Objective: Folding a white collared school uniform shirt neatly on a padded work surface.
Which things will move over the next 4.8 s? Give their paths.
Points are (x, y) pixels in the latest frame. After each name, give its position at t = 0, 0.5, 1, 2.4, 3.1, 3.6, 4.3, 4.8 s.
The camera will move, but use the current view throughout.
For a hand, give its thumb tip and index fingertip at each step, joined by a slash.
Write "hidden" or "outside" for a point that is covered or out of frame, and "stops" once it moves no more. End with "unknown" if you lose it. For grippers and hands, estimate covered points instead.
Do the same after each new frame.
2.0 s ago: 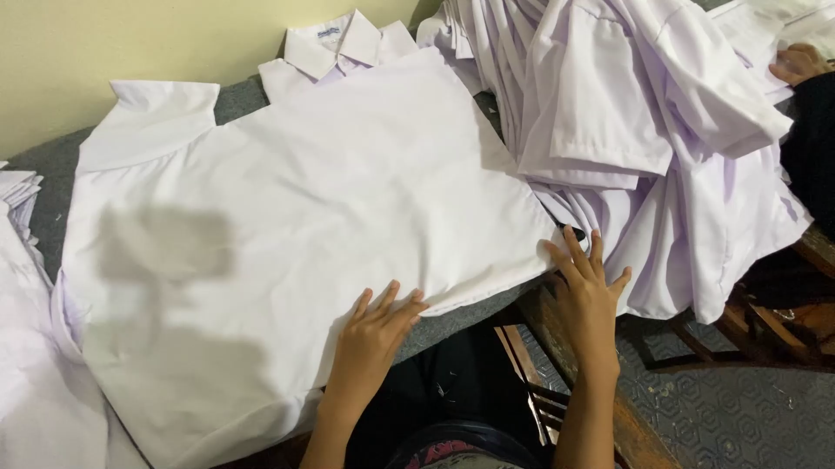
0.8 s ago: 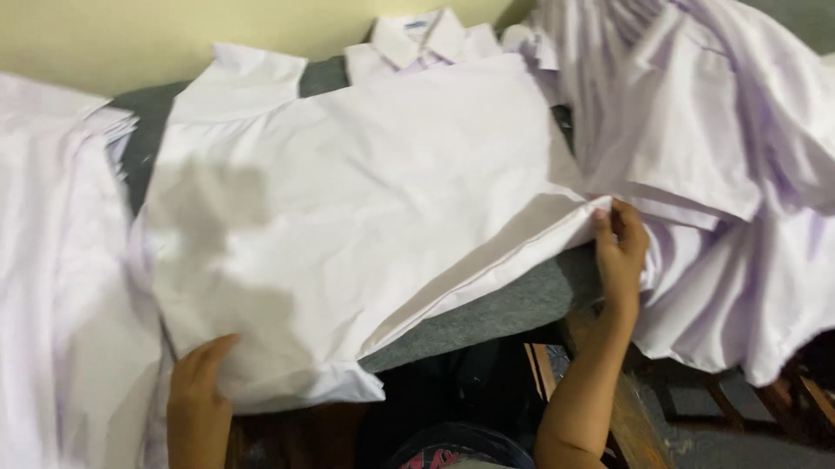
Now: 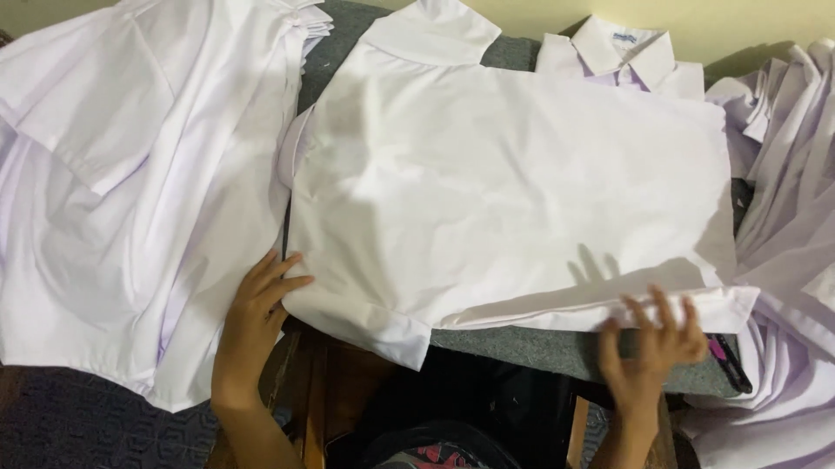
white short-sleeved collared shirt: (502, 198) (506, 186) (509, 180) (510, 174) (515, 172) (501, 176) (505, 168) (507, 167)
left hand: (281, 308)/(312, 279) (300, 231)/(302, 239) (314, 192)/(310, 213) (328, 180)/(317, 204) (319, 179)/(313, 188) stops
right hand: (607, 313)/(623, 299) (617, 275)/(615, 278) (601, 249)/(611, 260) (468, 159)/(477, 130) (428, 250)/(419, 216) (541, 262)/(538, 220) (646, 232)/(665, 249) (647, 229)/(664, 243)

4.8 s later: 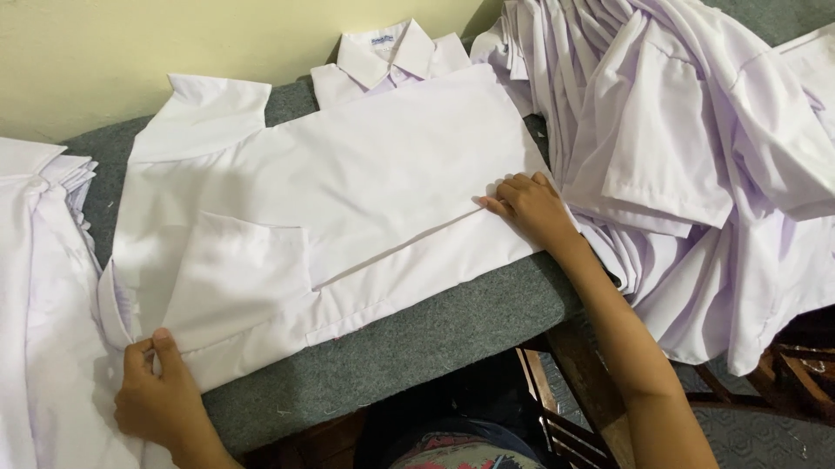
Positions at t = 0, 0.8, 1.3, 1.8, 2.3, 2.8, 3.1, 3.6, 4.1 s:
left hand: (158, 332)/(159, 346) (347, 327)/(346, 298) (456, 308)/(426, 263) (466, 317)/(428, 264) (465, 317)/(427, 264) (466, 318)/(429, 264) (465, 317)/(428, 263) (465, 317)/(429, 264) (443, 322)/(441, 284)
right hand: (479, 206)/(500, 207) (428, 304)/(413, 259) (492, 273)/(487, 231) (577, 223)/(573, 196) (565, 222)/(566, 208) (554, 241)/(548, 225) (521, 239)/(523, 224) (598, 218)/(600, 220) (508, 261)/(500, 250)

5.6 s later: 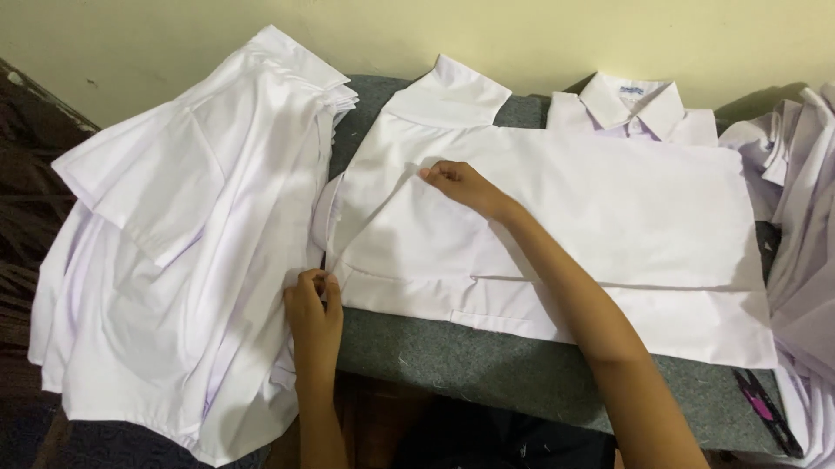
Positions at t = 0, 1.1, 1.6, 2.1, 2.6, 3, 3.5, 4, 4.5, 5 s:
left hand: (331, 278)/(327, 280) (338, 284)/(318, 275) (398, 289)/(362, 261) (398, 290)/(360, 260) (405, 294)/(377, 257) (441, 292)/(420, 254) (440, 294)/(420, 254) (440, 294)/(422, 255) (438, 296)/(423, 257) (338, 304)/(319, 281)
right hand: (424, 174)/(428, 188) (432, 173)/(425, 166) (379, 273)/(357, 243) (402, 221)/(386, 190) (432, 329)/(419, 281) (514, 321)/(504, 280) (617, 299)/(617, 256) (681, 288)/(684, 248) (711, 289)/(725, 247) (708, 388)/(675, 333)

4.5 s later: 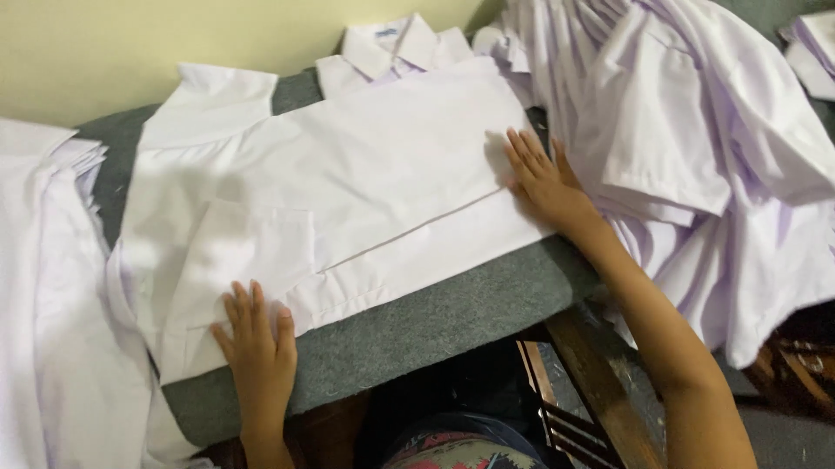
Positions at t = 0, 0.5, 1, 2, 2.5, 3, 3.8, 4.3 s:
white short-sleeved collared shirt: (337, 206) (337, 206) (341, 213) (354, 240) stops
left hand: (284, 313)/(254, 283) (180, 381)/(145, 370) (156, 368)/(161, 373) (130, 423)/(151, 405) (123, 423)/(157, 404) (137, 415)/(165, 410) (129, 417)/(161, 427) (129, 420)/(153, 426)
right hand: (510, 181)/(503, 143) (545, 260)/(503, 230) (541, 249)/(511, 224) (559, 272)/(523, 257) (301, 250)/(293, 235) (236, 233)/(255, 226) (230, 244)/(244, 231) (237, 254)/(231, 235)

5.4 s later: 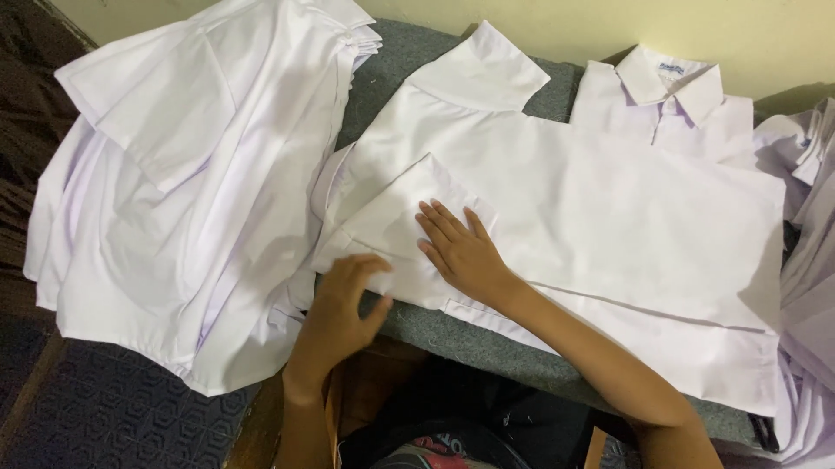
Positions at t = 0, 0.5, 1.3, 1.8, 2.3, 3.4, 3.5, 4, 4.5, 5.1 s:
left hand: (390, 296)/(392, 275) (400, 250)/(382, 213) (377, 254)/(384, 230) (366, 223)/(357, 203) (391, 222)/(400, 207) (372, 221)/(383, 203) (373, 221)/(382, 203) (424, 252)/(413, 212) (414, 247)/(395, 210) (421, 249)/(398, 213)
right hand: (421, 249)/(417, 219) (399, 230)/(385, 199) (433, 205)/(463, 186) (427, 275)/(406, 257) (421, 290)/(395, 270) (435, 280)/(423, 249) (439, 284)/(428, 252) (419, 277)/(410, 246) (442, 281)/(434, 245) (533, 308)/(524, 268)

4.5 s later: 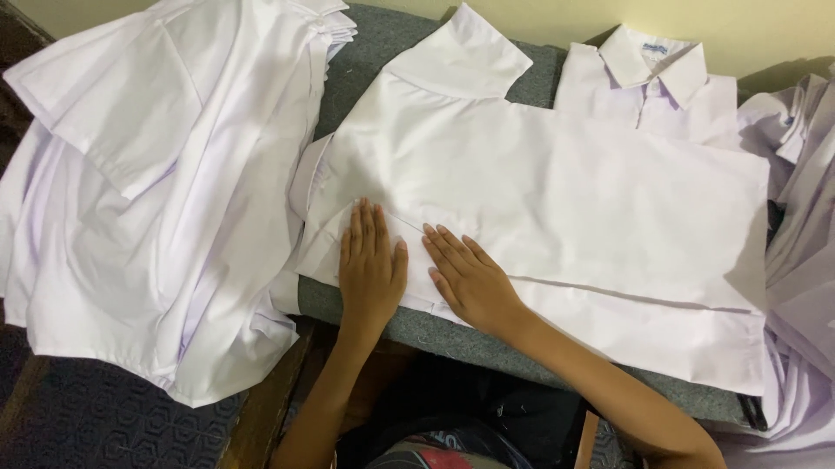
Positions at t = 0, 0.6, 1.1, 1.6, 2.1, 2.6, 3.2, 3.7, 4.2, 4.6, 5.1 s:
white short-sleeved collared shirt: (522, 220) (522, 220) (522, 220) (522, 220) (522, 220) (522, 220) (523, 222) (523, 227) (518, 237) (527, 238) (527, 238)
left hand: (401, 243)/(379, 206) (408, 246)/(382, 209) (412, 247)/(383, 207) (410, 249)/(385, 207) (386, 274)/(374, 235) (353, 271)/(342, 229) (312, 249)/(305, 256) (301, 246)/(294, 253) (301, 263)/(292, 270) (405, 226)/(407, 210) (512, 161)/(517, 130)
right hand: (431, 277)/(422, 240) (524, 300)/(514, 260) (633, 287)/(633, 245) (702, 285)/(711, 241) (524, 344)/(520, 299) (614, 353)/(615, 307) (731, 416)/(719, 360) (772, 415)/(747, 372) (726, 429)/(721, 387) (665, 347)/(659, 314) (571, 193)/(578, 158)

